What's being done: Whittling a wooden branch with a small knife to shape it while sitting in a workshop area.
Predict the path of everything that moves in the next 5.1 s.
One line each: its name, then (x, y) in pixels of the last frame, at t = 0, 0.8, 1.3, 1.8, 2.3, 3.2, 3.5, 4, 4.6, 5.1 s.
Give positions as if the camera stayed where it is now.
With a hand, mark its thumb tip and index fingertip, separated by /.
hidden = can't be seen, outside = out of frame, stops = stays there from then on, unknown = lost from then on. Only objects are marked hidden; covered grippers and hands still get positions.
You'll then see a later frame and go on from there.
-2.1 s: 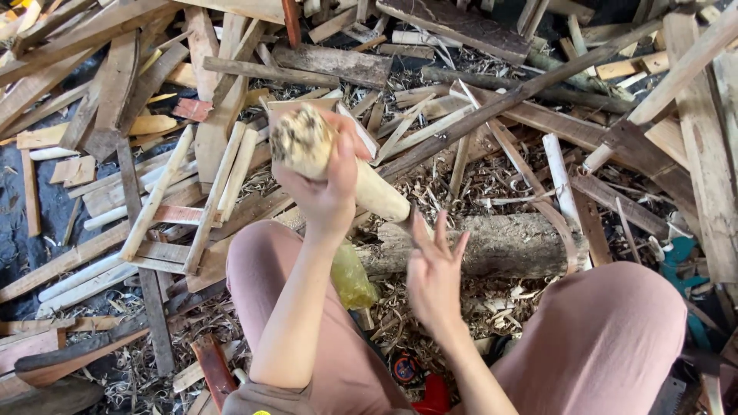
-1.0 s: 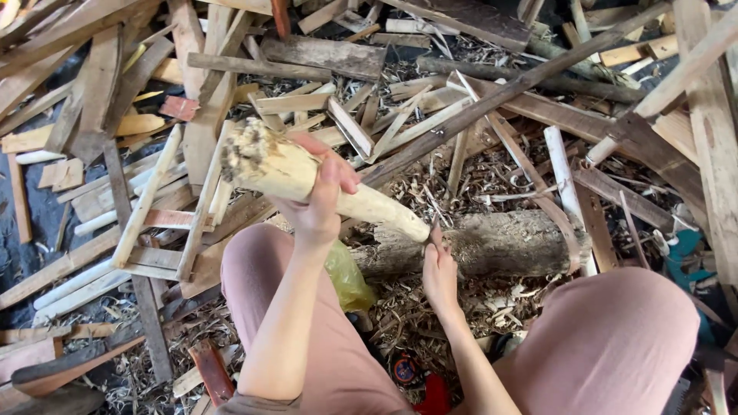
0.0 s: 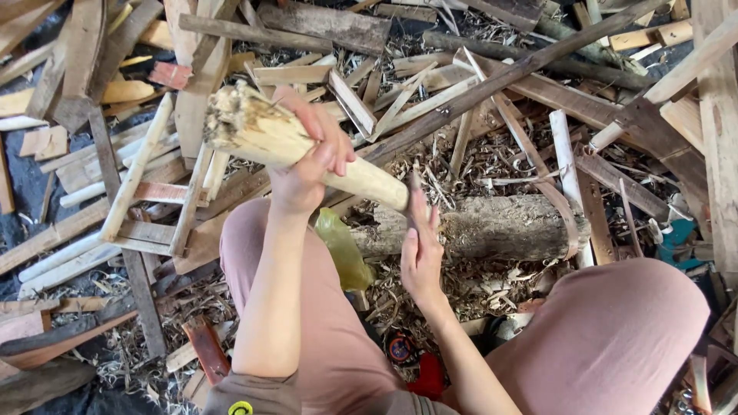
pale peeled wooden branch: (329, 165) (327, 170) (325, 165) (328, 173) (327, 168) (341, 170) (360, 175) (353, 187) (375, 198) (368, 177)
brown piece of sandpaper: (414, 194) (432, 205) (442, 214) (421, 195) (416, 195) (438, 202) (409, 191) (423, 197) (444, 204) (440, 198)
left hand: (331, 149)/(316, 131) (320, 167)/(301, 149) (319, 150)/(300, 134) (328, 173)/(310, 154) (335, 162)/(317, 148) (335, 115)/(329, 124) (362, 129)/(343, 134) (341, 172)/(333, 165) (369, 204)/(371, 177) (380, 157)/(365, 142)
right hand: (414, 224)/(414, 188) (430, 226)/(431, 190) (433, 227)/(436, 213) (421, 215)/(420, 182) (422, 219)/(415, 184) (430, 220)/(435, 197) (411, 221)/(408, 175) (428, 215)/(419, 179) (440, 223)/(440, 209) (435, 214)/(441, 188)

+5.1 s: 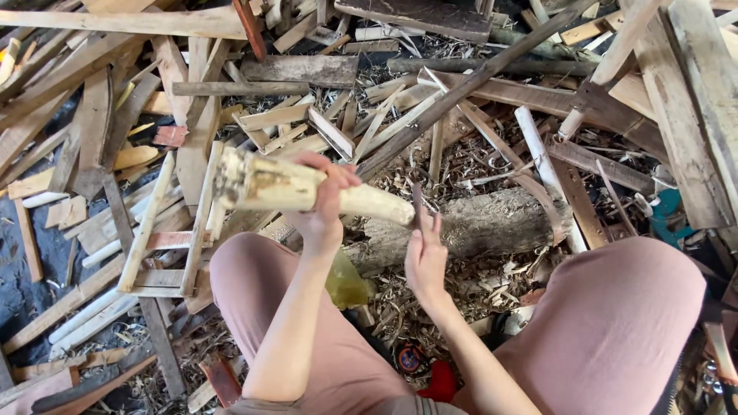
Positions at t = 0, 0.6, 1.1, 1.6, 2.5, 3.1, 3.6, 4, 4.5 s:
pale peeled wooden branch: (329, 194) (320, 197) (295, 174) (297, 179) (313, 187) (311, 184) (316, 187) (321, 186) (314, 174)
brown piece of sandpaper: (417, 206) (427, 215) (431, 219) (423, 220) (422, 214) (433, 213) (411, 200) (424, 208) (396, 215)
left hand: (335, 174)/(324, 163) (317, 179)/(314, 174) (304, 154)/(302, 157) (315, 158)/(310, 157) (346, 176)/(338, 176) (333, 172)/(333, 174) (351, 181)/(346, 184) (359, 180)/(353, 184) (350, 164)/(352, 169)
right hand: (414, 222)/(418, 196) (425, 228)/(426, 211) (439, 230)/(434, 224) (419, 225)/(421, 218) (419, 229)/(420, 227) (430, 213)/(433, 213) (415, 222)/(408, 213) (422, 220)/(423, 217) (402, 244)/(426, 194)

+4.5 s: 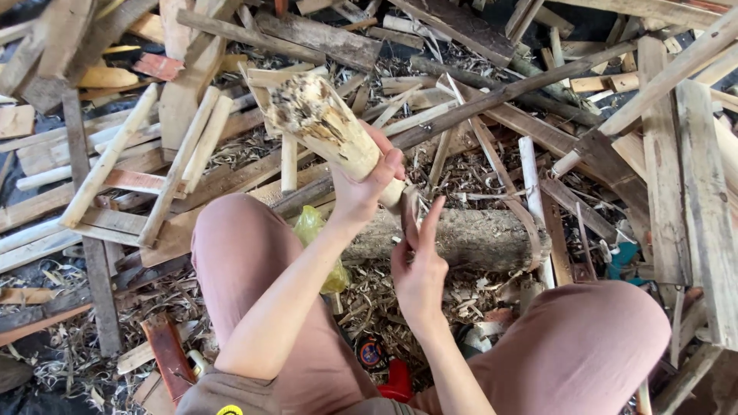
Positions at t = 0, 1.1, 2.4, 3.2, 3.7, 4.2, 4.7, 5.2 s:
pale peeled wooden branch: (357, 156) (353, 152) (357, 154) (357, 136) (365, 149) (371, 166) (398, 155) (426, 161)
brown piece of sandpaper: (409, 214) (408, 221) (414, 242) (405, 248) (414, 249) (389, 284) (409, 269) (424, 258)
left hand: (400, 154)/(396, 159) (387, 137)/(379, 136) (390, 123)/(376, 127) (380, 92)/(374, 105) (386, 103)/(370, 100) (374, 74)/(386, 87) (413, 111)/(408, 112) (460, 147)/(457, 143)
right hand: (407, 244)/(446, 200) (394, 253)/(412, 206) (390, 236)/(408, 224) (369, 261)/(388, 247) (390, 258)/(397, 245) (368, 305)/(373, 285) (383, 275)/(388, 267) (390, 259)/(408, 253)

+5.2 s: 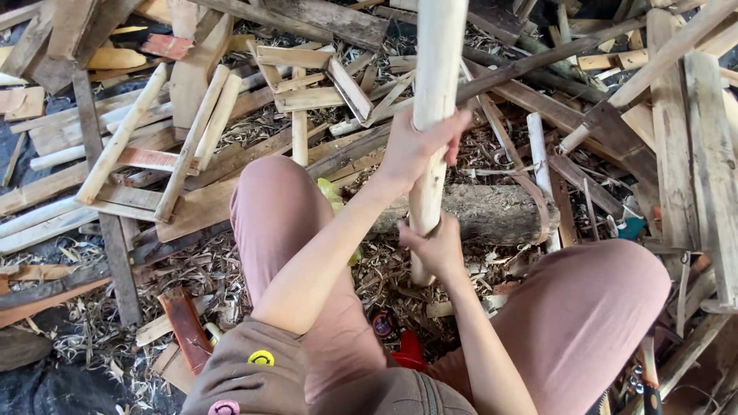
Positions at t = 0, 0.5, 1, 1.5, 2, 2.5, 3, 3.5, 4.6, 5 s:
pale peeled wooden branch: (432, 133) (400, 119) (404, 142) (377, 133) (360, 110) (367, 131) (364, 123) (373, 118) (360, 142) (284, 108)
brown piece of sandpaper: (427, 233) (432, 222) (425, 249) (415, 260) (420, 230) (396, 274) (392, 269) (436, 224) (419, 300) (523, 214)
left hand: (466, 118)/(463, 115) (430, 91)/(414, 94) (427, 107)/(435, 86) (392, 82)/(407, 67) (381, 71)/(366, 81) (378, 91)/(377, 79) (375, 70)/(384, 60) (390, 86)/(369, 81) (343, 88)/(351, 75) (346, 76)/(340, 71)
right hand: (394, 233)/(411, 228) (426, 223)/(442, 209) (402, 270)/(401, 253) (384, 277)/(387, 261) (415, 232)/(430, 219) (397, 293)/(394, 281) (385, 281)/(384, 269) (427, 226)/(445, 206) (437, 292)/(408, 295) (525, 217)/(532, 192)

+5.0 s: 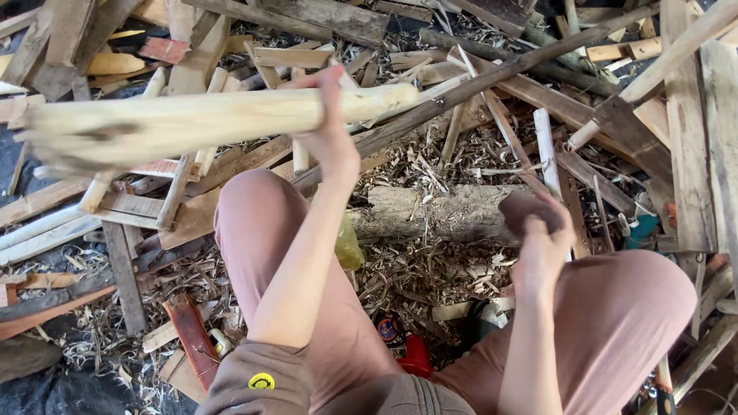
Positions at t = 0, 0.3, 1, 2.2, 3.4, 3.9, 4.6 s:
pale peeled wooden branch: (271, 113) (292, 102) (334, 69) (472, 122) (462, 131) (472, 137) (507, 183)
brown piece of sandpaper: (526, 214) (566, 222) (524, 193) (432, 234) (430, 238) (436, 238) hidden
left hand: (336, 77)/(329, 71) (361, 83)/(357, 85) (392, 106)/(385, 105) (454, 158)/(453, 144) (429, 134)/(434, 127) (456, 150)/(453, 153) (500, 298)/(514, 277)
right hand: (528, 218)/(535, 192) (568, 201)/(604, 185) (518, 197)/(517, 192) (487, 206)/(428, 215) (474, 210)/(432, 223) (488, 205)/(437, 230) (534, 208)/(495, 199)

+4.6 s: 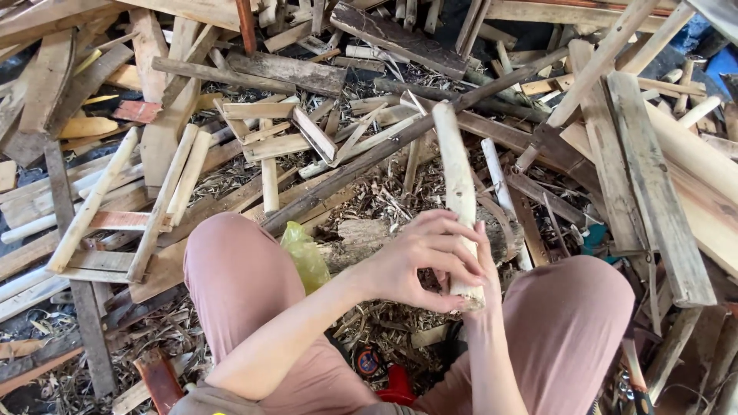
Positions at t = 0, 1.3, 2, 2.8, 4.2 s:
pale peeled wooden branch: (461, 202) (366, 162) (397, 196) (417, 216) (420, 203)
brown piece of sandpaper: hidden (409, 254) (417, 221) hidden (394, 219)
left hand: (467, 307)/(476, 286) (381, 116)/(383, 112) (388, 182)/(383, 106) (426, 215)/(401, 182) (319, 161)/(337, 207)
right hand: (490, 223)/(455, 218) (428, 244)/(401, 238) (434, 215)/(407, 193) (431, 208)/(401, 203) (424, 205)/(396, 206)

